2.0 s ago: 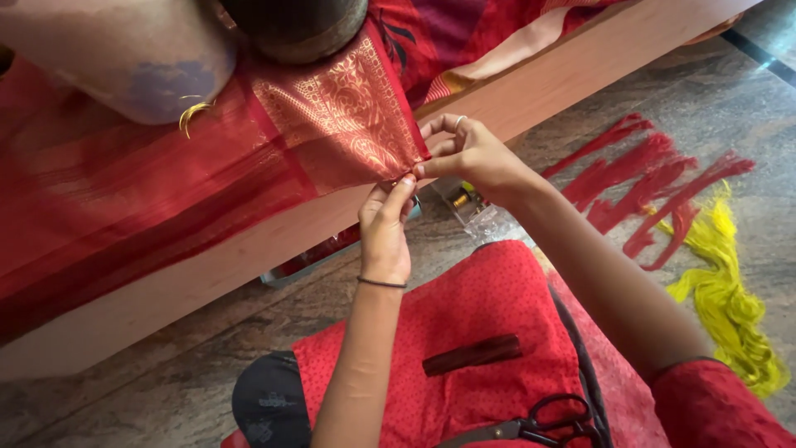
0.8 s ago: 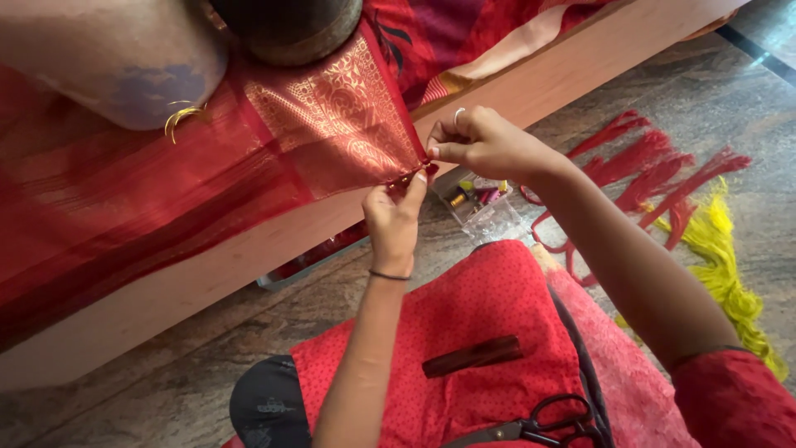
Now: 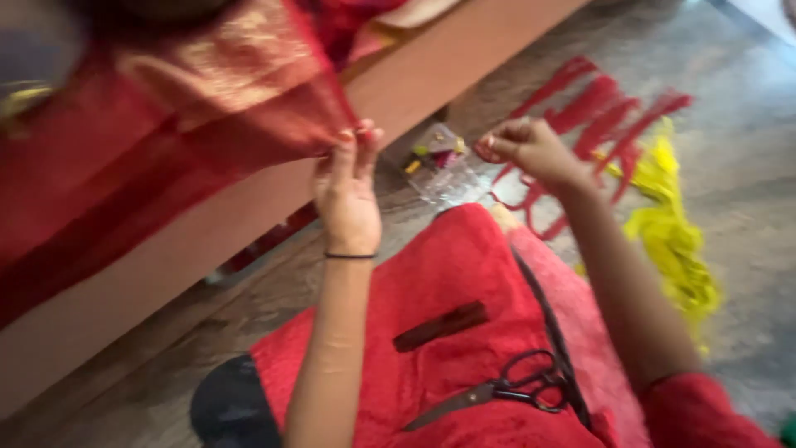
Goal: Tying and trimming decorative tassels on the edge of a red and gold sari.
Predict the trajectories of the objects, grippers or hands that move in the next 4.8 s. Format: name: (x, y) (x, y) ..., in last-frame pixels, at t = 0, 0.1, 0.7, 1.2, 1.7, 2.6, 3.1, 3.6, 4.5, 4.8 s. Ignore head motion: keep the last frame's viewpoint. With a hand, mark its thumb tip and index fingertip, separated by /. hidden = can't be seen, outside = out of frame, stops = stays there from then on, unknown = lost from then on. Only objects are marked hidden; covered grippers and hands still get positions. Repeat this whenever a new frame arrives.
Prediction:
red and gold sari: (174, 118) (176, 123) (149, 125) stops
dark brown comb: (440, 326) (440, 326) (440, 326) (440, 326) (440, 326) (425, 332) (482, 199) hidden hidden hidden
yellow thread bundle: hidden hidden (581, 279) (576, 262) (686, 159) (437, 182) (465, 226) (457, 241) (445, 259) (445, 258)
steel needle: hidden hidden (596, 263) (611, 251) hidden hidden hidden hidden hidden hidden
left hand: (340, 142)/(350, 128) (348, 145)/(348, 138) (362, 246)/(361, 243) (377, 257)/(378, 255) (410, 227)/(414, 222) (438, 140)/(448, 130) (453, 260)/(464, 259) (428, 291)/(440, 289) (417, 303)/(429, 297) (413, 307)/(424, 301)
right hand: (490, 144)/(484, 146) (515, 184)/(513, 185) (600, 267)/(607, 277) (623, 244)/(625, 245) (725, 137)/(729, 128) (450, 329)/(445, 316) (515, 246)/(506, 242) (481, 243)/(477, 233) (469, 232)/(464, 220) (481, 218)/(475, 213)

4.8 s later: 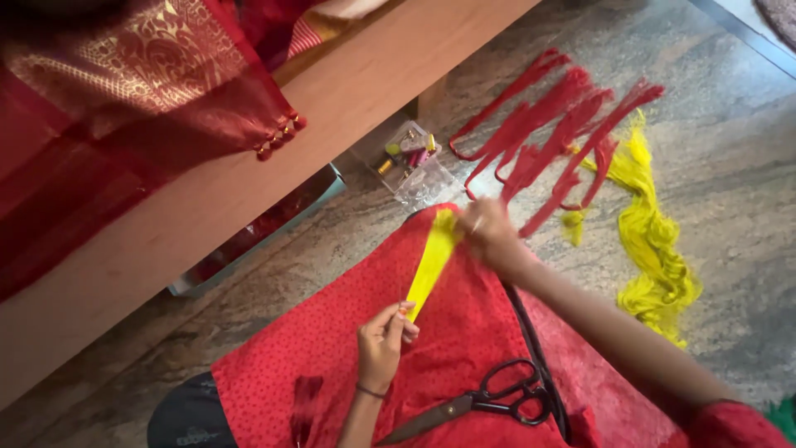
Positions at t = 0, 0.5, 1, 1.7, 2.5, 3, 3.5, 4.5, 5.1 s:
dark brown comb: hidden (463, 164) (472, 187) (465, 368) stops
yellow thread bundle: (432, 261) (428, 258) (429, 259) (426, 255) (383, 243) (371, 263) (378, 244) (335, 233) (339, 253)
steel needle: hidden (392, 290) hidden hidden (262, 199) (355, 222) (333, 220) hidden (473, 335)
left hand: (400, 312)/(412, 305) (391, 313)/(404, 307) (393, 309)/(403, 302) (372, 277)/(384, 270) (297, 213)/(320, 203) (378, 227)/(392, 223) (370, 243)/(371, 224) (284, 222)/(284, 224) (329, 241)/(327, 245)
right hand: (466, 219)/(459, 214) (475, 198)/(487, 208) (485, 219)/(480, 210) (472, 314)/(470, 313) (444, 257)/(438, 263) (366, 198)/(360, 194) (365, 195)/(358, 193) (416, 207)/(416, 210) (359, 255)/(348, 232)

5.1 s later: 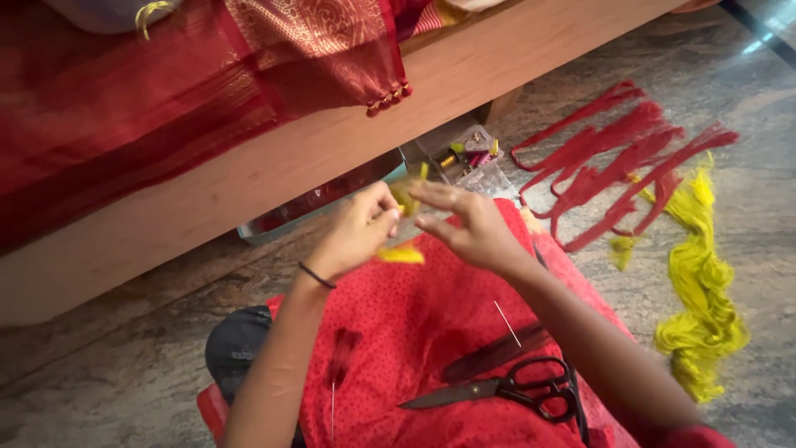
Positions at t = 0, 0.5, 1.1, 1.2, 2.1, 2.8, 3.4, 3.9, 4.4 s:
yellow thread bundle: (402, 224) (413, 229) (399, 261) (394, 238) (411, 260) (373, 187) (365, 183) (371, 185) (359, 189)
left hand: (395, 211)/(392, 215) (394, 233)/(389, 237) (399, 234)/(396, 237) (386, 233)/(383, 238) (384, 205)/(424, 200) (359, 156)/(390, 130) (338, 139)/(373, 122) (340, 144)/(374, 132) (331, 149)/(369, 156)
right hand: (422, 229)/(415, 206) (445, 229)/(437, 235) (411, 226)/(399, 231) (422, 238)/(418, 248) (423, 193)/(414, 182) (385, 195)/(382, 189) (383, 189)/(388, 183) (383, 188)/(378, 179) (381, 189)/(383, 190)

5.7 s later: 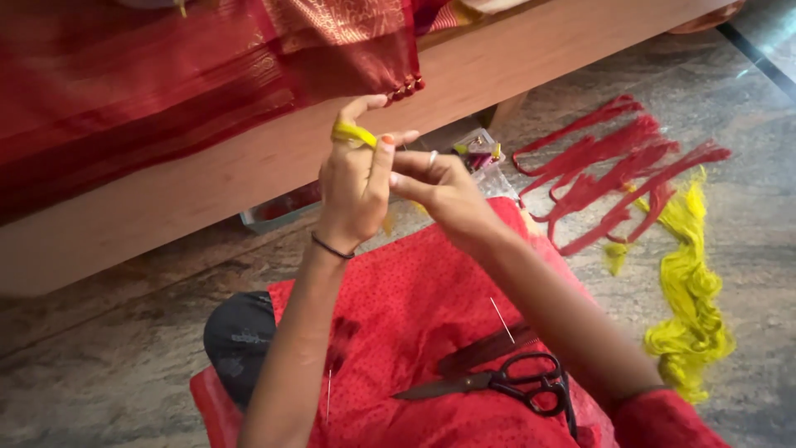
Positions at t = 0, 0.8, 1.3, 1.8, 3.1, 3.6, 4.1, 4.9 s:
yellow thread bundle: (357, 134) (448, 290) (392, 275) (337, 260) (351, 253) (380, 253) (371, 278) (387, 273)
thin yellow thread strand: hidden (585, 258) outside (763, 381) (730, 391) stops
left hand: (384, 136)/(408, 137) (428, 268)/(472, 306) unknown
right hand: (395, 177)/(382, 163) (644, 241)/(648, 239) outside (682, 389)/(687, 396) (416, 270)/(407, 270) (471, 238)/(467, 236) (451, 258)/(449, 251) (449, 277)/(443, 276)

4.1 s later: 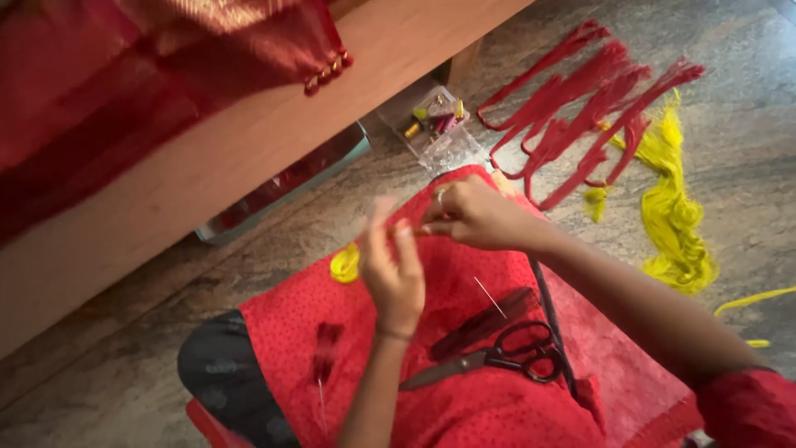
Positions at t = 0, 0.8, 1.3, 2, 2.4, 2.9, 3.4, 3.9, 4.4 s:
yellow thread bundle: (347, 263) (364, 254) (384, 262) (354, 239) (357, 246) (364, 247) (365, 251) (360, 250) (372, 226)
steel needle: (490, 296) (490, 296) (491, 302) (397, 214) (397, 219) (424, 225) (395, 227) (387, 228) hidden
left hand: (388, 226)/(353, 201) (422, 257)/(421, 248) (382, 235)/(384, 229) (372, 224)/(376, 221) (380, 231)/(382, 225) (385, 232)/(388, 227) (372, 232)/(376, 230) (366, 226)/(374, 225) (361, 214)/(380, 216)
right hand: (429, 228)/(426, 221) (431, 248)/(424, 248) (472, 293)/(472, 290) (418, 222)/(408, 213) (420, 225)/(414, 216) (423, 228)/(426, 231) (408, 235)/(412, 240) (395, 232)/(385, 205) (393, 218)/(391, 212)

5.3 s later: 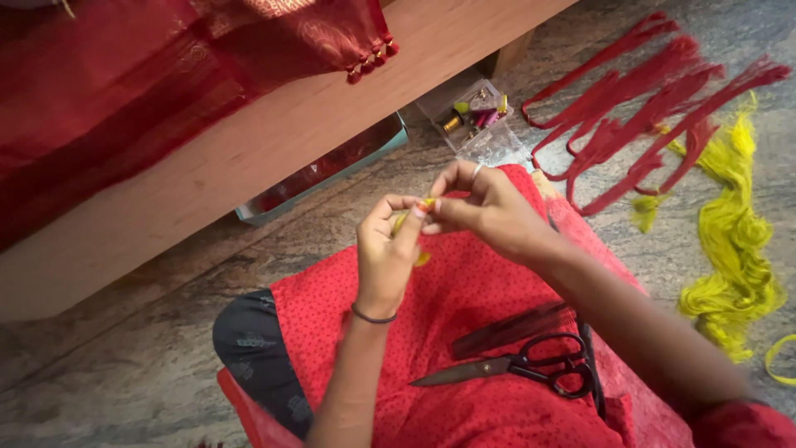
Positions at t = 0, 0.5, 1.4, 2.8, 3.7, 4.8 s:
dark brown comb: (509, 330) (509, 330) (509, 330) (509, 330) (509, 330) (525, 226)
yellow thread bundle: (410, 219) (417, 213) (441, 189) (469, 189) (493, 158) (510, 188)
steel needle: hidden hidden (440, 212) (470, 155) (494, 121) hidden
left hand: (419, 208)/(421, 207) (398, 191)/(411, 190) (434, 193)/(435, 193) (450, 176)/(465, 158) (489, 139)/(492, 128) (482, 235)/(485, 231)
right hand: (435, 207)/(431, 199) (436, 196)/(436, 194) (451, 214)/(452, 226) (475, 143)/(478, 139) (490, 97)/(494, 95) (553, 241)/(544, 226)

